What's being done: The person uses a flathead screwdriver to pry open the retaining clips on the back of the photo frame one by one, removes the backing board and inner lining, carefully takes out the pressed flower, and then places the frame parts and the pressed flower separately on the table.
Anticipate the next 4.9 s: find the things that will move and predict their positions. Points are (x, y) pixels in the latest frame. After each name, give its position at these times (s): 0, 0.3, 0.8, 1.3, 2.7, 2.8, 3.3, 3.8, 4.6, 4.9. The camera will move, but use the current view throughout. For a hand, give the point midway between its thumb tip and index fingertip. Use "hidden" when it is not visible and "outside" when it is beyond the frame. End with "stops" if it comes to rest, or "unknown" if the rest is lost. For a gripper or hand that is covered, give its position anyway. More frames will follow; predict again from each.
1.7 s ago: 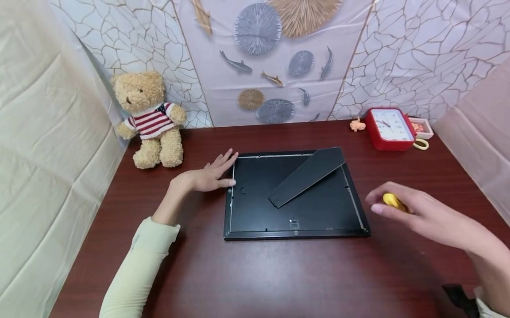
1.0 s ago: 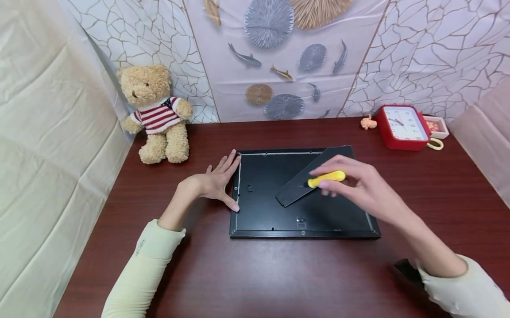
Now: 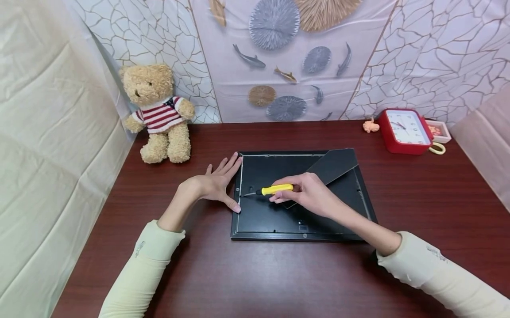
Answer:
yellow-handled flathead screwdriver: (268, 191) (268, 191) (263, 190) (255, 187) (237, 176) (235, 176) (230, 175) (309, 166) (366, 144) (365, 148)
right hand: (280, 190) (280, 191) (273, 191) (262, 187) (244, 185) (244, 185) (237, 182) (309, 155) (350, 146) (350, 153)

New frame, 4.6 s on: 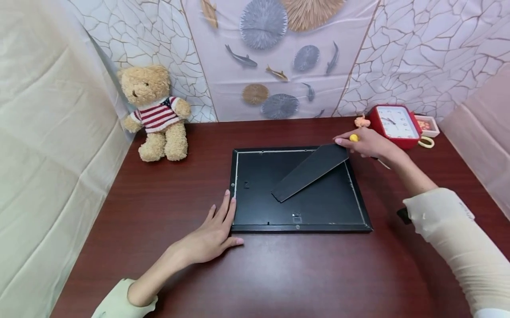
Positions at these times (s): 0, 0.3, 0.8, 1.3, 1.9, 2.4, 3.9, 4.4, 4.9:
yellow-handled flathead screwdriver: (356, 140) (355, 143) (370, 167) (365, 189) (357, 206) (361, 195) (279, 161) (274, 161) (272, 158)
black photo frame: (295, 188) (295, 187) (290, 190) (287, 193) (287, 197) (295, 196) stops
black backing board with stand: (295, 187) (295, 187) (290, 189) (287, 192) (287, 196) (295, 195) stops
left hand: (246, 218) (240, 207) (229, 181) (232, 166) (243, 152) (259, 146) (255, 168) stops
right hand: (340, 142) (341, 148) (353, 172) (359, 204) (352, 222) (349, 203) (288, 159) (283, 160) (280, 158)

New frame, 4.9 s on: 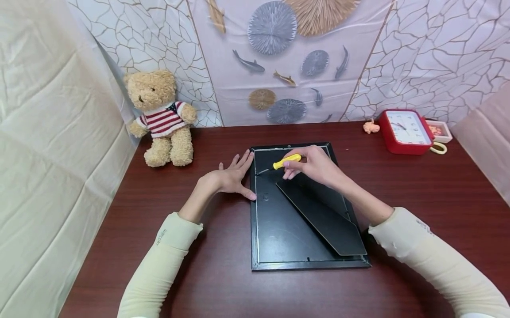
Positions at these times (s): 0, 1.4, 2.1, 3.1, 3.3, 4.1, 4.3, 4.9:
yellow-handled flathead screwdriver: (279, 164) (267, 161) (258, 155) (256, 159) (269, 142) (359, 148) (357, 154) (352, 153)
left hand: (260, 174) (261, 173) (261, 174) (262, 174) (261, 178) (273, 249) (273, 247) (262, 237)
right hand: (288, 164) (270, 162) (260, 163) (258, 158) (278, 136) (333, 136) (331, 142) (332, 146)

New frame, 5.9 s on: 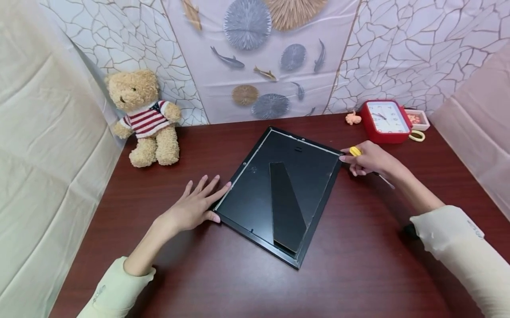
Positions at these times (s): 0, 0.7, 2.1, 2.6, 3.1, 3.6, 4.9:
yellow-handled flathead screwdriver: (361, 157) (360, 172) (334, 166) (287, 157) (264, 170) (257, 170) (251, 167)
black photo frame: (283, 191) (278, 184) (286, 179) stops
black backing board with stand: (283, 190) (278, 183) (286, 178) stops
left hand: (233, 201) (222, 173) (234, 165) stops
right hand: (343, 157) (359, 185) (328, 159) (302, 152) (278, 167) (271, 168) (263, 164)

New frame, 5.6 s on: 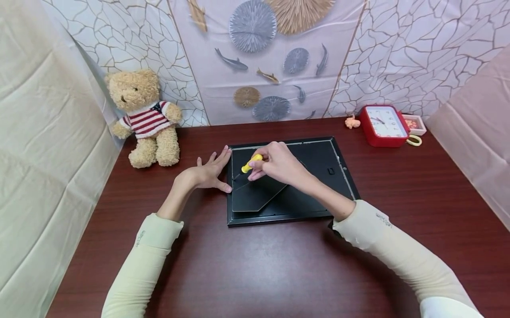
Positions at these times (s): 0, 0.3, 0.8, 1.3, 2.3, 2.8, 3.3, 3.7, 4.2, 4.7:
yellow-handled flathead screwdriver: (247, 167) (241, 165) (236, 159) (273, 154) (393, 170) (444, 177) stops
black photo frame: (289, 180) (289, 180) (289, 180) (289, 180) (289, 180) (289, 180) (289, 180) (289, 181) (288, 187) (295, 195)
black backing board with stand: (289, 179) (289, 179) (289, 179) (289, 179) (289, 179) (289, 179) (289, 179) (289, 180) (288, 186) (295, 194)
left hand: (237, 169) (237, 169) (238, 169) (237, 169) (240, 170) (238, 170) (240, 160) (250, 147) (237, 172) (241, 211)
right hand: (253, 165) (243, 165) (236, 163) (286, 149) unknown

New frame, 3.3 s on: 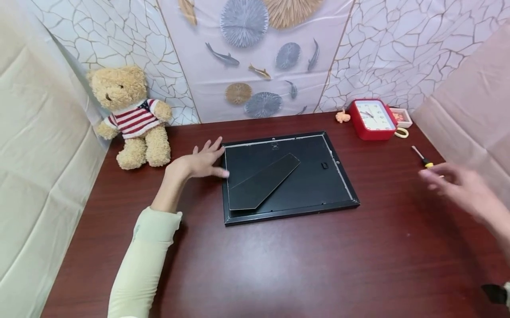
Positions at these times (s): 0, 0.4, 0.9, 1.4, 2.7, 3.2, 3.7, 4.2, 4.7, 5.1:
black photo frame: (283, 177) (284, 177) (283, 183) (290, 191) (276, 173) stops
black backing board with stand: (283, 176) (284, 176) (283, 182) (290, 190) (276, 172) stops
left hand: (234, 158) (243, 144) (231, 170) (237, 210) (242, 188) (244, 167) (242, 166) (244, 162) (241, 167) (238, 169)
right hand: (410, 183) (354, 212) (355, 191) (344, 169) (307, 145) (290, 165) (285, 163) (287, 162) (302, 154) (312, 158)

